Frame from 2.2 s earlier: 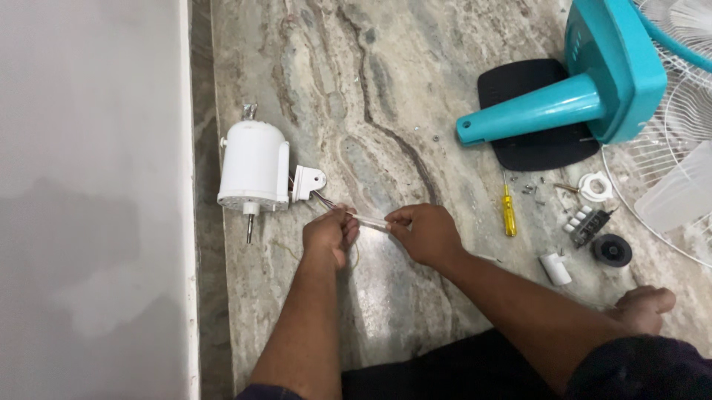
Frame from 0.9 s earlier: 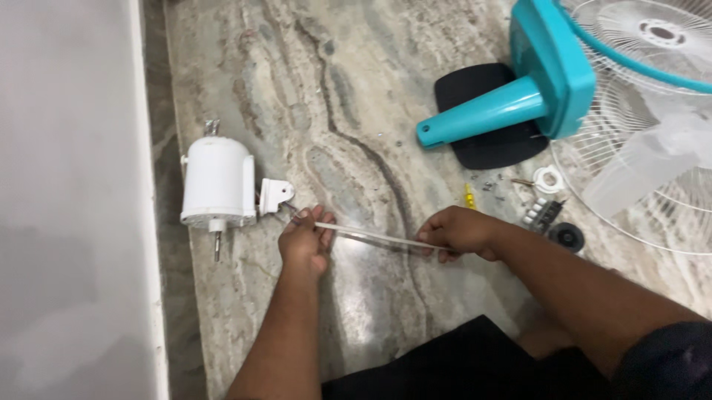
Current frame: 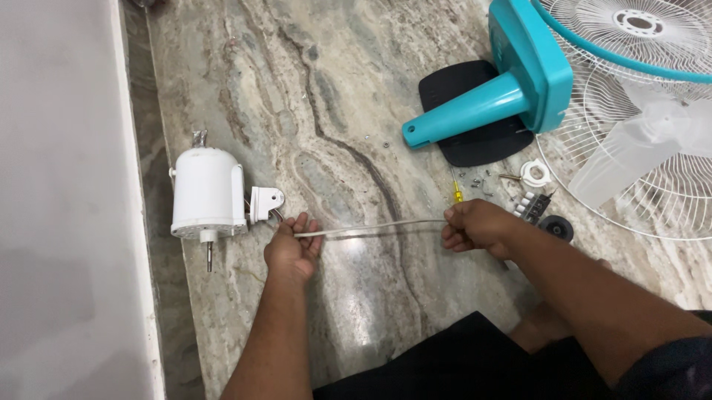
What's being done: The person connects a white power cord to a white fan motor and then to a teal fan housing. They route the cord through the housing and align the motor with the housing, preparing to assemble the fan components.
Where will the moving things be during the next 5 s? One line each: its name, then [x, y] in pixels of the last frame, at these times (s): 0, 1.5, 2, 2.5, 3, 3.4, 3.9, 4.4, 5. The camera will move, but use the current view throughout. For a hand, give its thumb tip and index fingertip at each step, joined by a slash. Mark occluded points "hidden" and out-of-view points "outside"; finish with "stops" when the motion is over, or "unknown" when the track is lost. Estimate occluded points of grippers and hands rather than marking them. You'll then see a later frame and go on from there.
white sleeved power cord: [365, 228] [361, 233] [346, 239] [350, 230] [342, 238] [332, 246] [329, 248] [323, 252] [321, 250]
left hand: [284, 223]/[295, 220] [290, 217]/[299, 219] [307, 217]/[317, 218] [297, 211]/[299, 223] [403, 243]/[400, 245] [398, 232]/[392, 238] [394, 231]/[392, 238] [389, 233]/[387, 240] [387, 241]/[385, 246]
right hand: [448, 212]/[446, 227] [443, 257]/[453, 260] [451, 283]/[461, 279] [453, 265]/[464, 268] [448, 226]/[449, 237] [422, 234]/[417, 205] [422, 197]/[402, 205] [419, 209]/[432, 217] [421, 221]/[418, 218]

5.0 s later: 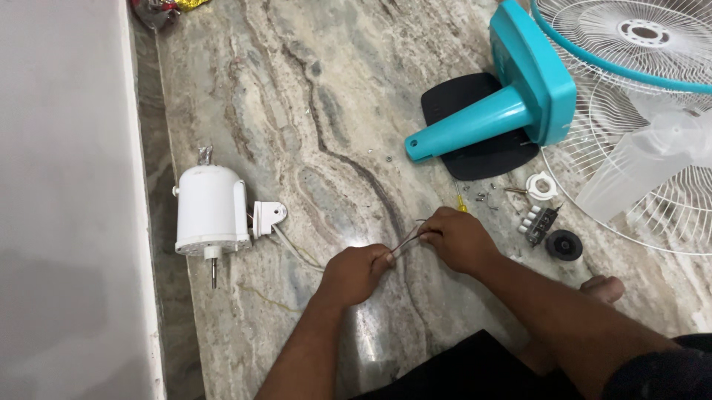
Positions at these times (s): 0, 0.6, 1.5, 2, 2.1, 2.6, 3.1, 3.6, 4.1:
white sleeved power cord: [325, 268] [308, 285] [305, 284] [306, 286] [307, 287] [316, 274] [320, 274] [320, 277] [309, 287]
teal fan housing: [513, 98] [513, 98] [487, 131] [517, 173] [517, 172] [498, 165] [490, 175] [489, 176] [489, 163]
black base plate: [478, 127] [478, 127] [420, 177] [410, 219] stops
yellow screwdriver: [462, 204] [459, 223] [455, 243] [457, 277] stops
left hand: [391, 259]/[389, 264] [362, 249]/[367, 248] [377, 274]/[379, 270] [382, 277]/[380, 271] [384, 276]/[384, 270] [395, 260]/[392, 257] [390, 265]/[381, 251] [388, 267]/[389, 260] [370, 256]/[369, 244]
right hand: [425, 237]/[422, 234] [433, 202]/[426, 169] [456, 202]/[430, 185] [479, 245]/[441, 211] [476, 243]/[440, 209] [451, 245]/[423, 209] [434, 263]/[410, 220] [435, 263]/[408, 221] [457, 240]/[416, 217]

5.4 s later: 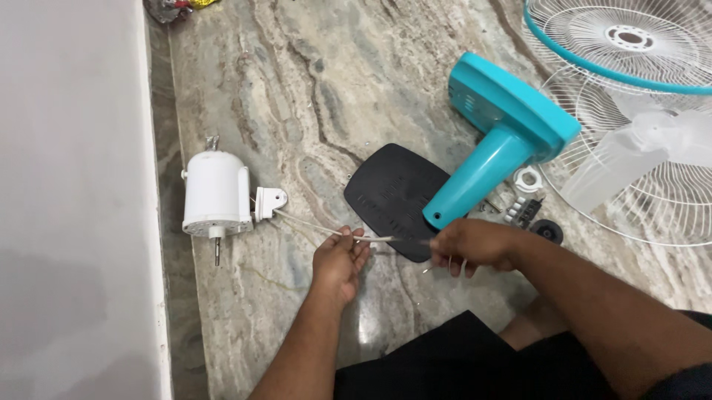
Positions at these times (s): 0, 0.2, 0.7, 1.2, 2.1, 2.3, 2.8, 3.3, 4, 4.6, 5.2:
white sleeved power cord: [340, 233] [349, 232] [366, 227] [373, 224] [381, 227] [379, 227] [388, 227] [353, 250] [354, 246] [357, 244] [363, 243]
left hand: [347, 231]/[354, 230] [353, 229]/[357, 227] [385, 228]/[384, 223] [396, 224]/[395, 222] [404, 225]/[405, 225] [402, 225]/[406, 226] [414, 240]/[404, 215] [417, 234]/[415, 230] [420, 234]/[419, 226] [426, 233]/[424, 227] [432, 231]/[432, 226]
right hand: [431, 240]/[439, 264] [452, 221]/[454, 240] [450, 224]/[443, 213] [447, 223]/[445, 222] [454, 230]/[450, 224] [449, 228]/[446, 224] [445, 222]/[444, 228] [442, 230]/[437, 218] [441, 219]/[438, 224] [443, 218]/[442, 219] [452, 223]/[448, 219]

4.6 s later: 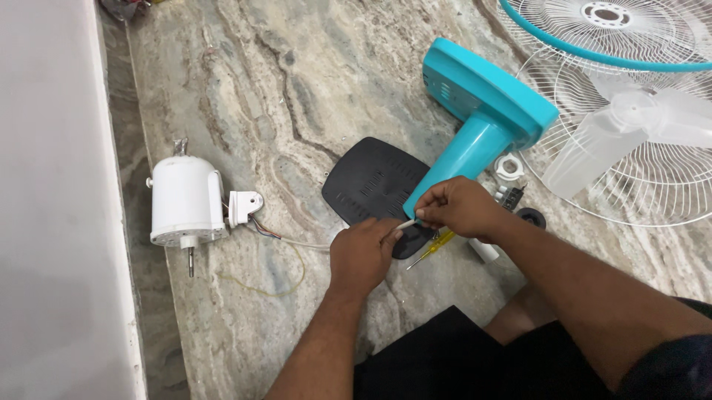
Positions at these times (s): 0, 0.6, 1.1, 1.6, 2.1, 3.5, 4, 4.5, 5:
white sleeved power cord: [330, 247] [337, 245] [343, 241] [344, 242] [348, 238] [360, 228] [361, 232] [364, 237] [360, 219]
teal fan housing: [481, 120] [481, 120] [481, 120] [481, 120] [481, 120] [481, 120] [481, 120] [479, 120] [486, 88]
left hand: [401, 232]/[400, 226] [407, 230]/[408, 224] [413, 232]/[412, 225] [414, 232]/[412, 225] [417, 236]/[412, 223] [278, 227]/[281, 225] [350, 211]/[335, 199] [363, 243]/[363, 241] [364, 228]/[362, 219]
right hand: [420, 214]/[419, 215] [429, 219]/[425, 215] [434, 227]/[433, 223] [433, 223]/[431, 218] [423, 229]/[422, 228] [444, 212]/[443, 218] [441, 214]/[443, 220] [454, 165]/[473, 174] [503, 120]/[480, 131]

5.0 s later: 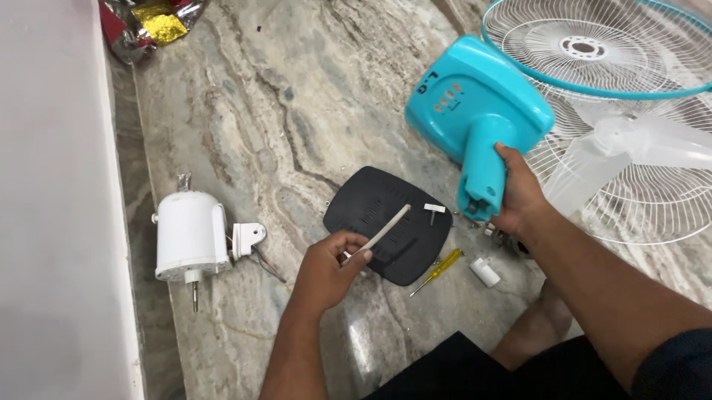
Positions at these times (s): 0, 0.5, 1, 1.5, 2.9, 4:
white sleeved power cord: [365, 248] [370, 246] [370, 243] [367, 242] [340, 273] [330, 245]
teal fan housing: [481, 120] [465, 129] [475, 119] [474, 126] [458, 152] [446, 173]
left hand: [369, 256]/[367, 247] [377, 254]/[377, 245] [372, 249]/[371, 244] [367, 249]/[364, 246] [280, 257]/[280, 261] [296, 251]/[300, 248]
right hand: [499, 146]/[478, 156] [474, 151]/[465, 163] [464, 155]/[456, 159] [452, 172]/[449, 166] [435, 198]/[433, 192] [418, 210]/[415, 208]

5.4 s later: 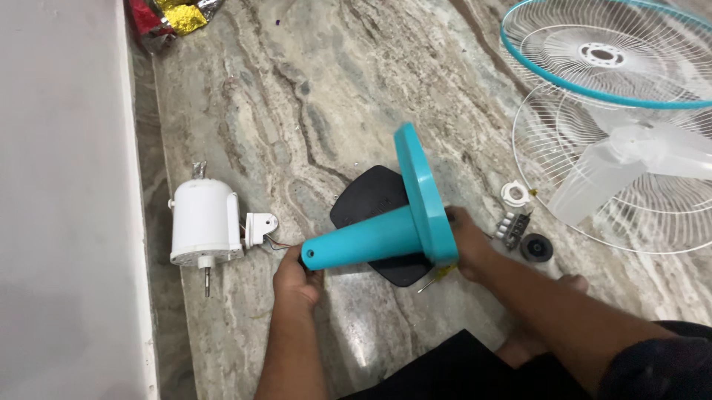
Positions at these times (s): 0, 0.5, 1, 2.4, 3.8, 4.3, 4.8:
white sleeved power cord: [284, 246] [430, 219] [431, 220] [431, 203] [433, 225] [431, 228] [403, 226]
teal fan housing: [400, 218] [383, 230] [381, 228] [374, 228] [386, 229] [382, 234] [361, 216]
left hand: [299, 245]/[305, 243] [284, 247]/[289, 243] [278, 247]/[286, 240] [273, 243]/[281, 238] [283, 238]/[289, 234] [305, 240]/[298, 255] [287, 219]/[266, 222]
right hand: [431, 224]/[438, 209] [437, 209]/[432, 211] [442, 214]/[435, 209] [458, 193]/[453, 198] [411, 229]/[418, 225] [420, 234]/[421, 232] [431, 221]/[424, 221]

